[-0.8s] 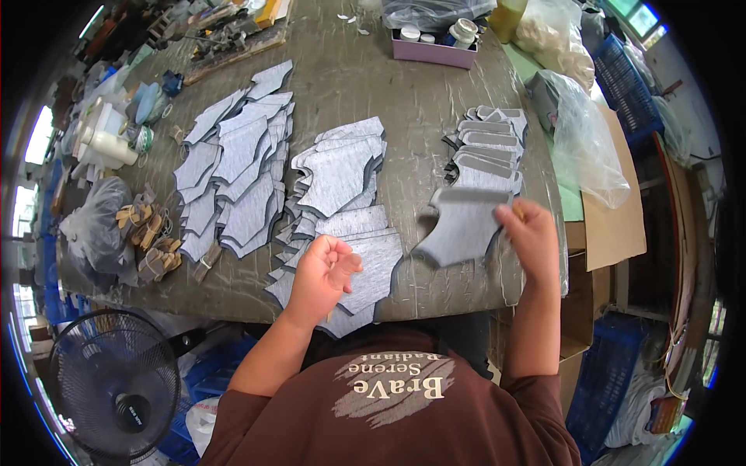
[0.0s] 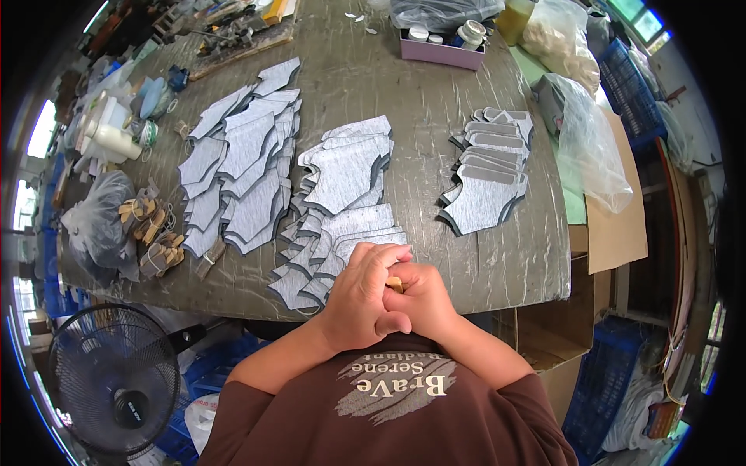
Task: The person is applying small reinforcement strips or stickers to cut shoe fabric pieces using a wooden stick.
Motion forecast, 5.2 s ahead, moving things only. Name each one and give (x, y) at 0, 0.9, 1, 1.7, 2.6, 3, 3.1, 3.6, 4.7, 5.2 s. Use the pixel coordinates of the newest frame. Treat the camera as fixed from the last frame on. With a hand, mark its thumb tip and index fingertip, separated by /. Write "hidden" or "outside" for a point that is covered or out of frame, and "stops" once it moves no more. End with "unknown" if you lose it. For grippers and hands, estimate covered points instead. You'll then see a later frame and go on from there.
grey shoe fabric piece: (349, 250) (349, 250) (349, 250) (349, 250) (349, 250) (376, 278) (378, 282) (378, 307) (483, 206) (483, 206)
dark grey reinforcement strip: (394, 283) (386, 270) (386, 270) (366, 246) (373, 245) (380, 252) (382, 254) (380, 279) (490, 178) (490, 178)
yellow backing paper pieces: (395, 283) (391, 273) (391, 273) (425, 277) (388, 281) (419, 263) (427, 263) (429, 308) (401, 280) (402, 272)
left hand: (414, 337)/(402, 248) (353, 319)/(398, 244) (350, 317)/(397, 242) (335, 261)/(334, 258) (345, 248)/(343, 246) (347, 257)/(342, 258) (348, 262)/(346, 261) (348, 261)/(353, 262) (395, 330)/(393, 232) (358, 300)/(399, 237)
right hand: (375, 290)/(373, 291) (370, 282)/(369, 288) (370, 282)/(369, 287) (422, 256)/(423, 253) (399, 284)/(392, 268) (408, 263)/(409, 238) (407, 261)/(412, 241) (424, 295)/(424, 288) (377, 284)/(375, 288) (375, 289)/(374, 290)

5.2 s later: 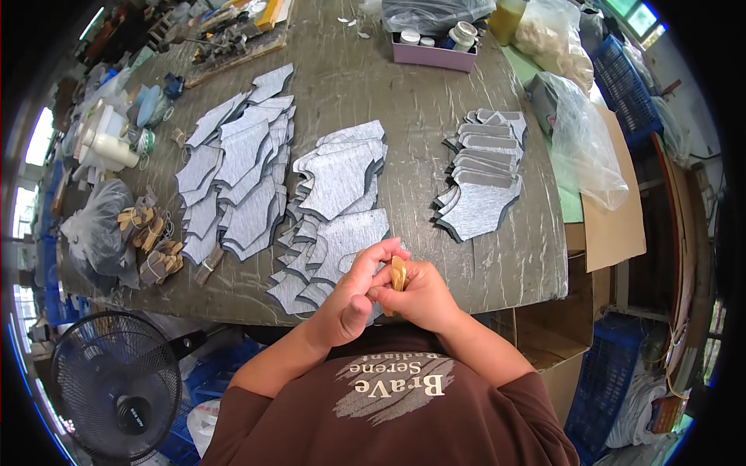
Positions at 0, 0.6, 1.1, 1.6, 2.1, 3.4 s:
grey shoe fabric piece: hidden (373, 285) (373, 285) (373, 285) (385, 294) (423, 222)
dark grey reinforcement strip: (393, 273) (369, 257) (380, 252) (380, 252) (400, 265) (430, 186)
yellow backing paper pieces: (399, 275) (569, 299) hidden hidden hidden hidden
left hand: (354, 303)/(394, 240) (335, 267)/(335, 261) (346, 263)/(347, 264) (350, 261)/(349, 262) (355, 271)/(356, 266) (335, 159)/(314, 139)
right hand: (372, 292)/(371, 293) (585, 292)/(586, 292) (584, 286)/(592, 280) (386, 320)/(377, 279) (410, 274)/(414, 251) outside

